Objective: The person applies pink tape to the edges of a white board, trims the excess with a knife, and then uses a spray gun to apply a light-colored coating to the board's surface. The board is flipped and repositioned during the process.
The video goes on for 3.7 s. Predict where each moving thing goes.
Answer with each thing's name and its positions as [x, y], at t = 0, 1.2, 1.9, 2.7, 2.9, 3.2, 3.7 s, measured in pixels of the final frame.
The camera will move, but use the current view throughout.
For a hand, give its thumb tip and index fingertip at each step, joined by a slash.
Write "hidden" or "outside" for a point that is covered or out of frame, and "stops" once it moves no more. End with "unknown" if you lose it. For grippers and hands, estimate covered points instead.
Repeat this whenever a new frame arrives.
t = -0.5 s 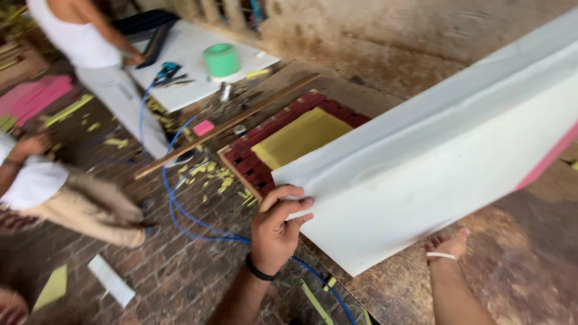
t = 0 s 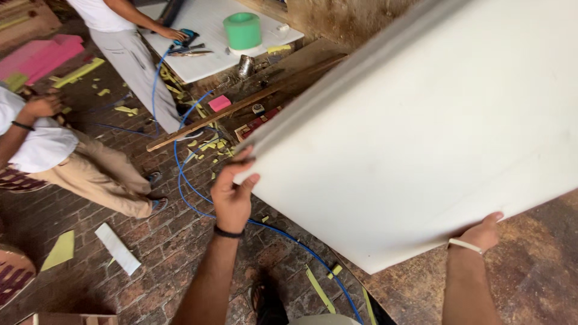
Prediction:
large white foam board: [433, 126] [353, 113] [357, 119] [357, 124] [358, 126] [349, 119] [341, 116]
left hand: [261, 174]/[253, 163] [250, 105]/[252, 108] [260, 113]/[263, 118] [261, 117]/[265, 120] [265, 122]/[266, 118] [279, 130]/[286, 113] [281, 129]/[286, 107]
right hand: [502, 215]/[484, 212] [445, 137]/[443, 145] [452, 133]/[452, 144] [460, 136]/[458, 147] [455, 142]/[452, 153] [442, 137]/[435, 145] [427, 135]/[420, 147]

